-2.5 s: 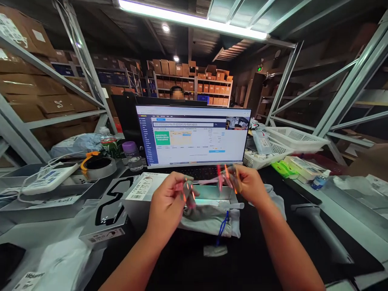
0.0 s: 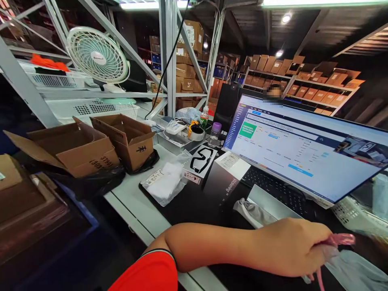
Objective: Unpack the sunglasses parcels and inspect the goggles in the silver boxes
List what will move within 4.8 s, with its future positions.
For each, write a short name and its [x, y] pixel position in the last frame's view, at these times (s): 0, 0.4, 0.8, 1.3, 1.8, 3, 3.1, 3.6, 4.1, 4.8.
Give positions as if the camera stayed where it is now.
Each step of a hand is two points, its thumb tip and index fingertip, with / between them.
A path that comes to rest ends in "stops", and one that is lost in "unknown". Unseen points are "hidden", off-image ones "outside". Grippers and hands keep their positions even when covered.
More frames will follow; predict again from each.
pink mirrored sunglasses: [344, 245] [379, 266] outside [382, 254] outside outside outside outside outside [281, 290]
grey pouch with blue drawstring: [255, 213] [255, 213] [255, 213] [255, 213] [247, 213] [255, 226] [255, 225] [254, 227] [257, 231] [261, 235]
left hand: [342, 259]/[335, 263] [359, 262]/[361, 274] [323, 233]/[318, 235] [361, 255]/[346, 212] [315, 265]/[311, 261] [283, 252]/[277, 264] [290, 252]/[279, 268] [287, 256]/[276, 274] [277, 244]/[264, 257] [299, 249]/[289, 246]

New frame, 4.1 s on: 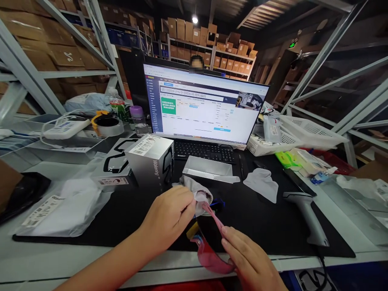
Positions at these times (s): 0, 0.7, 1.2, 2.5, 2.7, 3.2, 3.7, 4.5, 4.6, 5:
pink mirrored sunglasses: [210, 242] [202, 229] [206, 229] [192, 228] [182, 229] [177, 226] [162, 228] hidden hidden hidden
grey pouch with blue drawstring: [197, 194] [200, 195] [200, 212] [182, 200] [175, 201] [164, 212] [157, 217] [160, 220] [165, 221] [166, 219]
left hand: [193, 200]/[186, 216] [206, 193]/[200, 196] [213, 198]/[217, 209] [163, 228]/[171, 237] [160, 236]/[164, 247] [154, 242]/[157, 258] [140, 243]/[133, 272] [154, 254]/[152, 273] [146, 257]/[144, 262] [143, 226]/[149, 219]
right hand: [236, 257]/[221, 239] [234, 243]/[215, 226] [231, 235]/[213, 219] [212, 235]/[197, 220] [204, 237]/[191, 218] [193, 224]/[183, 223] [174, 219]/[172, 221] [167, 224]/[165, 218] [173, 222]/[170, 218] [172, 227]/[171, 229]

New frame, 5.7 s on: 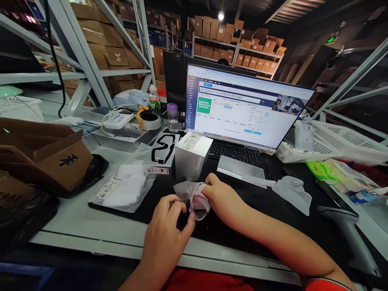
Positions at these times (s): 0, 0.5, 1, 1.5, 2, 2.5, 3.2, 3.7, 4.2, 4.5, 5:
grey pouch with blue drawstring: [193, 199] [199, 197] [212, 202] [227, 195] [265, 179] [222, 208] [217, 201] [227, 214] [219, 209] hidden hidden
black zip glasses case: hidden hidden [253, 200] [253, 200] [253, 200] [229, 226] [224, 210] [227, 219] [222, 206] [218, 209] [222, 208]
left hand: [188, 212]/[185, 213] [199, 213]/[192, 213] [182, 232]/[171, 243] [203, 193]/[203, 200] [217, 213]/[221, 197] [213, 223]/[222, 222] [213, 218]/[216, 216] [208, 222]/[215, 216] [205, 229]/[203, 206] [192, 213]/[198, 208] [213, 208]/[210, 221]
right hand: [206, 196]/[202, 201] [214, 203]/[207, 200] [272, 195]/[261, 179] [266, 174]/[263, 166] [260, 184]/[264, 161] [236, 212]/[223, 201] [215, 201]/[222, 193] [254, 243]/[237, 226] [228, 232]/[219, 188] [231, 227]/[224, 193] [224, 226]/[216, 193]

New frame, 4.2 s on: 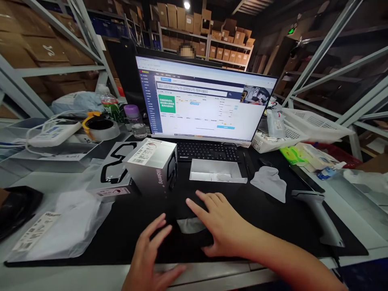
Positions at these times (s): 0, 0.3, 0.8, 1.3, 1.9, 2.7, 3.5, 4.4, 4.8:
black zip glasses case: [191, 225] [189, 227] [191, 226] [201, 225] [212, 232] [207, 245] [205, 219] [203, 204] [203, 196]
silver inner box tray: [216, 171] [216, 171] [216, 171] [216, 171] [216, 171] [216, 171] [214, 169] [210, 198] [236, 203]
left hand: [178, 252]/[172, 226] [163, 235]/[171, 226] [179, 231]/[178, 247] [185, 229]/[189, 226] [189, 239]/[198, 216] [184, 255]/[207, 213] [183, 230]/[194, 206] unknown
right hand: [204, 250]/[188, 202] [206, 244]/[194, 207] [199, 243]/[187, 207] [185, 235]/[173, 225] [238, 210]/[233, 217] [242, 192]/[235, 185] [236, 189]/[230, 176] [231, 226]/[221, 220] [234, 237]/[223, 232]

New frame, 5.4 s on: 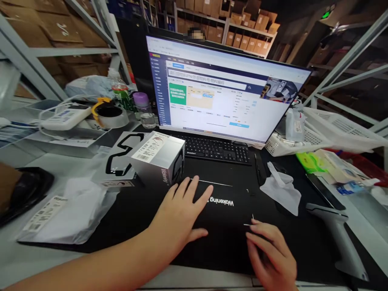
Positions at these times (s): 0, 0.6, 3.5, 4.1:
silver box with goggle print: [159, 161] [159, 161] [209, 210] [171, 178]
left hand: [207, 231]/[216, 189] [197, 218]/[198, 194] [192, 208]/[185, 188] [132, 175]/[110, 156]
right hand: [250, 240]/[242, 235] [241, 206]/[244, 185] [227, 221]/[256, 184] [195, 186]/[214, 154]

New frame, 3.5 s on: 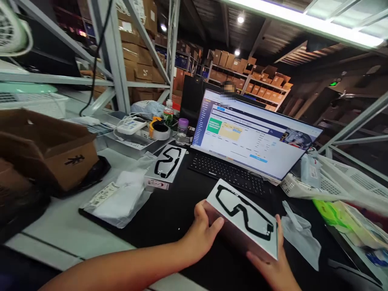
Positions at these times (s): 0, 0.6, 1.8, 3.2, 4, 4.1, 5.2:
silver box with goggle print: [242, 220] [208, 188] [222, 175] [204, 176] [190, 165] stops
silver box with goggle print: [166, 166] [168, 162] [242, 247] [226, 242] [226, 242] [226, 242] [214, 235]
left hand: [222, 219]/[212, 202] [174, 179]/[162, 160] [215, 259]/[233, 227] [191, 182]/[188, 157] [188, 253]/[210, 189] [183, 266]/[208, 195] [190, 212]/[191, 211]
right hand: [249, 244]/[277, 215] [218, 203]/[237, 179] [252, 185]/[249, 175] [221, 196]/[225, 170] [252, 202]/[247, 193] [258, 220]/[251, 205] [266, 272]/[252, 208]

